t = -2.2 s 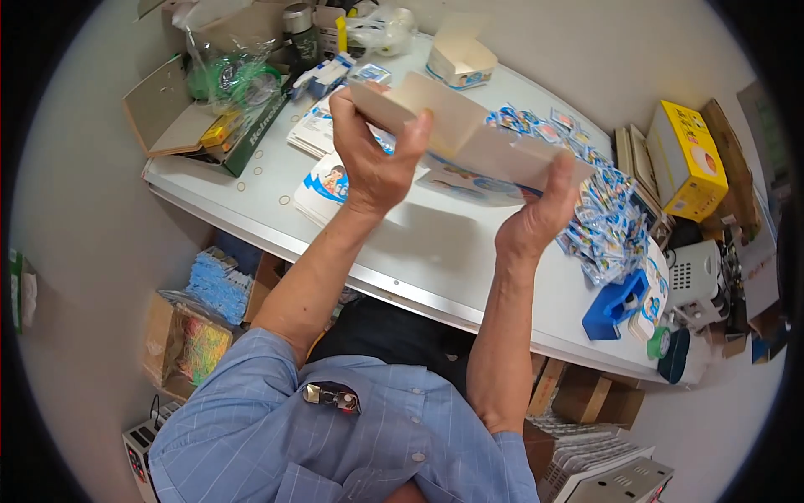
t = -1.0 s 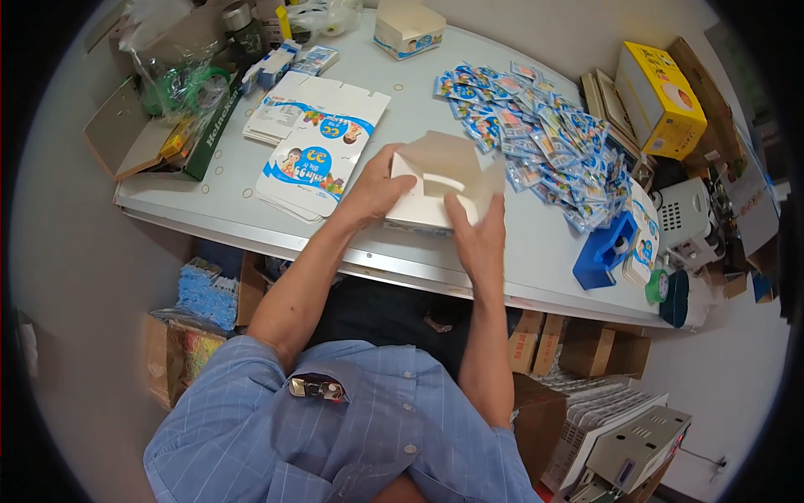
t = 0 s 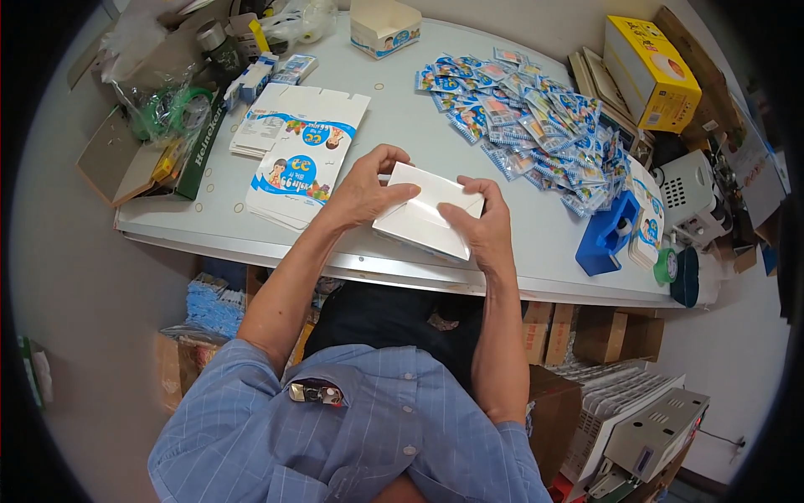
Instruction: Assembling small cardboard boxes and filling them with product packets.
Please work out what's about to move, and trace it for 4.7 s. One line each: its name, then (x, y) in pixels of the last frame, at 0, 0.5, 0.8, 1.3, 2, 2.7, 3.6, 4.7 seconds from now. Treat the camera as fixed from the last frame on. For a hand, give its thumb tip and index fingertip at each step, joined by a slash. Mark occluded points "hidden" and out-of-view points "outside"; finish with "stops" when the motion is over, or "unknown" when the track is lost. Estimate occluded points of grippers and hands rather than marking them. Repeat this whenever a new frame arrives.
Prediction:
small white and blue printed carton: (428, 211) (421, 211) (382, 178) (384, 127) (386, 104) (394, 118) (424, 206) (424, 219)
left hand: (415, 187)/(412, 169) (410, 175)/(414, 176) (367, 152)/(380, 155) (382, 131)/(395, 129) (377, 109)/(396, 103) (388, 126)/(404, 125) (419, 196)/(402, 175) (410, 196)/(410, 183)
right hand: (452, 205)/(461, 186) (512, 209)/(499, 192) (494, 285)/(502, 273) (473, 352)/(475, 347) (480, 350)/(484, 344) (480, 356)/(483, 351) (481, 331)/(480, 328) (475, 319)/(474, 318)

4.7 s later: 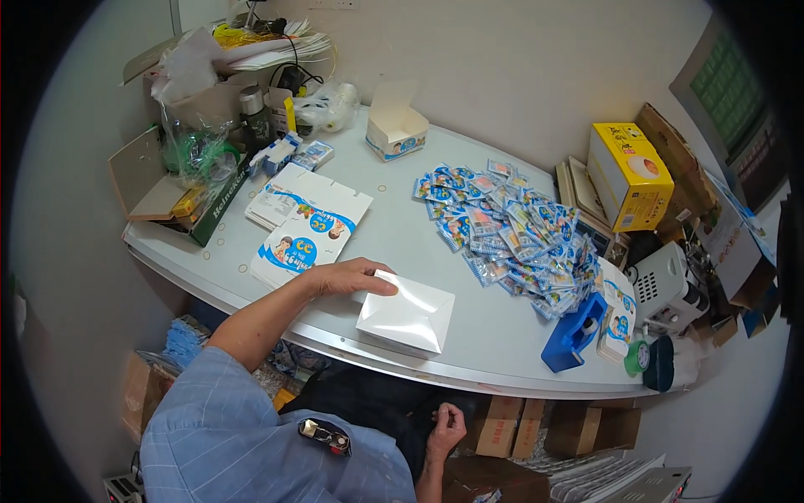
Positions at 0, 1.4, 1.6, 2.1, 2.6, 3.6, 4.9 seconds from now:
small white and blue printed carton: (406, 313) (475, 128) stops
small white and blue printed carton: hidden (316, 230) (316, 230) (325, 229) (313, 228) (316, 206) (435, 291)
left hand: (396, 292)/(397, 280) (292, 222)/(278, 206) (266, 207)/(249, 197) (306, 184)/(281, 183) (298, 176)/(275, 172) (286, 176)/(245, 162) (385, 279)/(399, 238)
right hand: (444, 407)/(442, 406) (449, 407)/(447, 407) (432, 379)/(432, 376) (350, 224)/(361, 234) (332, 228)/(356, 227) (376, 191)/(373, 194) (437, 294)/(501, 298)

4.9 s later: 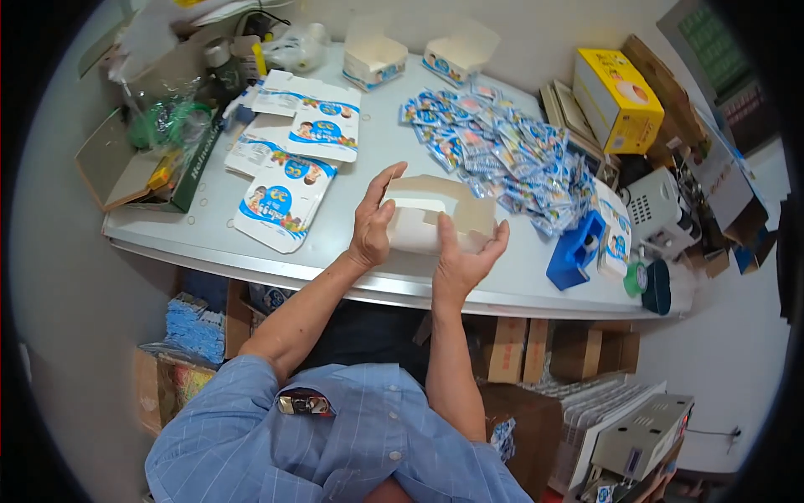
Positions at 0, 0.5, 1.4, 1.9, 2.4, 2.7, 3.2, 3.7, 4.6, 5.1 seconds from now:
small white and blue printed carton: (437, 216) (426, 230) (417, 250) (423, 257) (405, 39) (406, 29) stops
small white and blue printed carton: (314, 116) (314, 116) (314, 116) (314, 116) (314, 116) (316, 115) (321, 120) (330, 101) (422, 202) (433, 231)
left hand: (389, 207)/(397, 164) (401, 213)/(394, 172) (407, 229)/(413, 208) (417, 222)/(414, 218) (400, 74)/(388, 26) (285, 99)/(254, 93) (293, 102)/(265, 101) (295, 73)/(265, 81) (382, 200)/(392, 152) (383, 229)/(395, 183)
right hand: (444, 216)/(506, 218) (444, 238)/(469, 209) (437, 245)/(449, 235) (477, 227)/(470, 216) (455, 243)/(458, 238) (442, 219)/(442, 214) (347, 146)/(358, 149) (369, 157)/(383, 142) (444, 210)/(467, 206) (449, 240)/(479, 222)

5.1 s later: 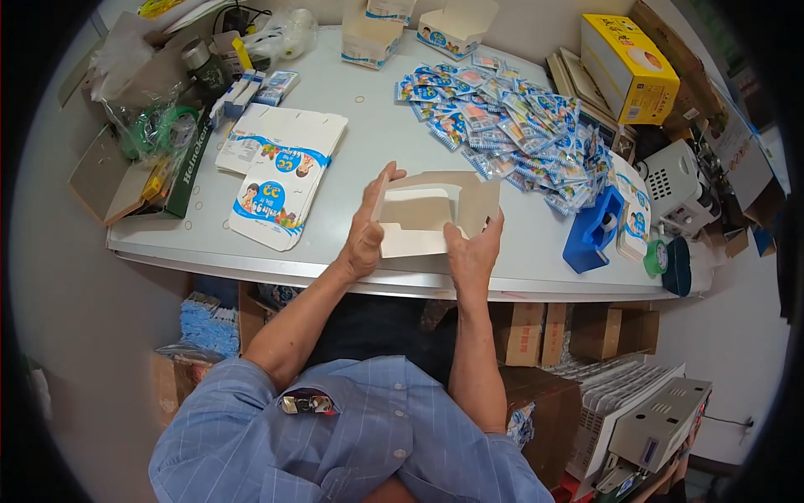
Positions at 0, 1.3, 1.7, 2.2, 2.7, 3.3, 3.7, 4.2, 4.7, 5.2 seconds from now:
small white and blue printed carton: (435, 214) (431, 232) (431, 237) (352, 39) (299, 46) stops
small white and blue printed carton: (284, 174) (284, 174) (284, 174) (284, 174) (290, 167) (290, 162) (284, 133) (449, 171) (436, 207) (429, 223)
left hand: (376, 218)/(389, 165) (412, 204)/(410, 183) (416, 195)/(418, 198) (361, 96)/(342, 42) (275, 131)/(240, 127) (264, 114)/(237, 120) (256, 101)/(209, 101) (387, 176)/(402, 117) (408, 204)/(395, 159) (414, 218)/(413, 172)
right hand: (453, 223)/(486, 201) (443, 219)/(459, 199) (446, 215)/(463, 191) (486, 211)/(489, 200) (408, 191)/(410, 185) (313, 153)/(353, 145) (382, 83)/(372, 91) (467, 200)/(508, 172) (445, 221)/(488, 200) (450, 225)/(471, 199)

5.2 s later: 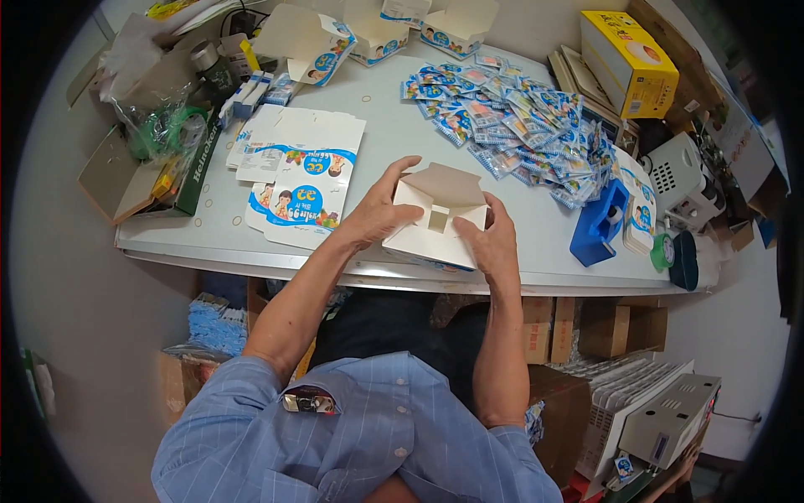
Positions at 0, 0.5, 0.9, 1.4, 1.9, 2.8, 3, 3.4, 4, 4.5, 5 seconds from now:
small white and blue printed carton: (436, 216) (434, 227) (435, 227) (372, 132) (261, 44) (289, 47) stops
small white and blue printed carton: (305, 174) (305, 174) (305, 174) (305, 174) (305, 174) (311, 168) (327, 143) (436, 133) (446, 199) (432, 217) (433, 234)
left hand: (421, 212)/(420, 168) (419, 203)/(422, 187) (425, 195)/(423, 187) (346, 148)/(332, 117) (275, 86)/(262, 75) (270, 119)/(237, 122) (287, 103)/(235, 98) (372, 129)/(349, 89) (393, 189)/(410, 148) (416, 211)/(413, 173) (412, 206)/(417, 191)
right hand: (457, 219)/(477, 193) (460, 222)/(464, 225) (460, 219)/(471, 223) (511, 209)/(512, 206) (475, 223)/(476, 217) (337, 152)/(367, 145) (412, 103)/(398, 110) (487, 167)/(514, 132) (455, 208)/(513, 185) (481, 209)/(495, 192) (465, 217)/(466, 205)

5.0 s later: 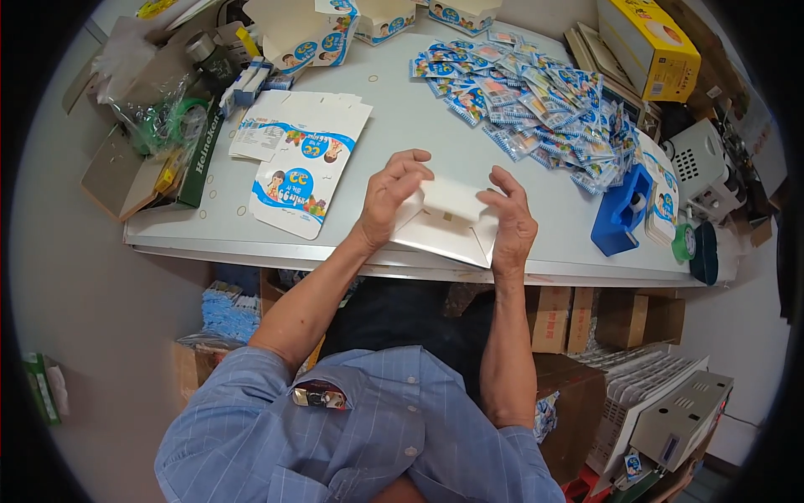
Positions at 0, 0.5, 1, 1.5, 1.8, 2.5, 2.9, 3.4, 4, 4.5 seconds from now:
small white and blue printed carton: (446, 220) (447, 214) (447, 228) (455, 110) outside outside stops
small white and blue printed carton: (305, 161) (305, 161) (305, 161) (305, 161) (305, 161) (306, 156) (305, 156) (309, 155) (284, 142) (296, 98)
left hand: (423, 191)/(428, 175) (430, 199)/(433, 180) (437, 214)/(439, 173) (425, 145)/(432, 71) (340, 7)/outside (286, 115)/(253, 121) (289, 114)/(263, 117) (285, 105)/(250, 108) (246, 92)/(207, 103) (274, 101)/(203, 99)
right hand: (479, 203)/(481, 190) (472, 214)/(492, 207) (497, 195)/(507, 177) (535, 203)/(533, 195) (514, 206)/(512, 202) (361, 146)/(378, 148) (341, 152)/(355, 151) (355, 149)/(372, 123) (345, 124)/(373, 101) (445, 75)/(447, 68)

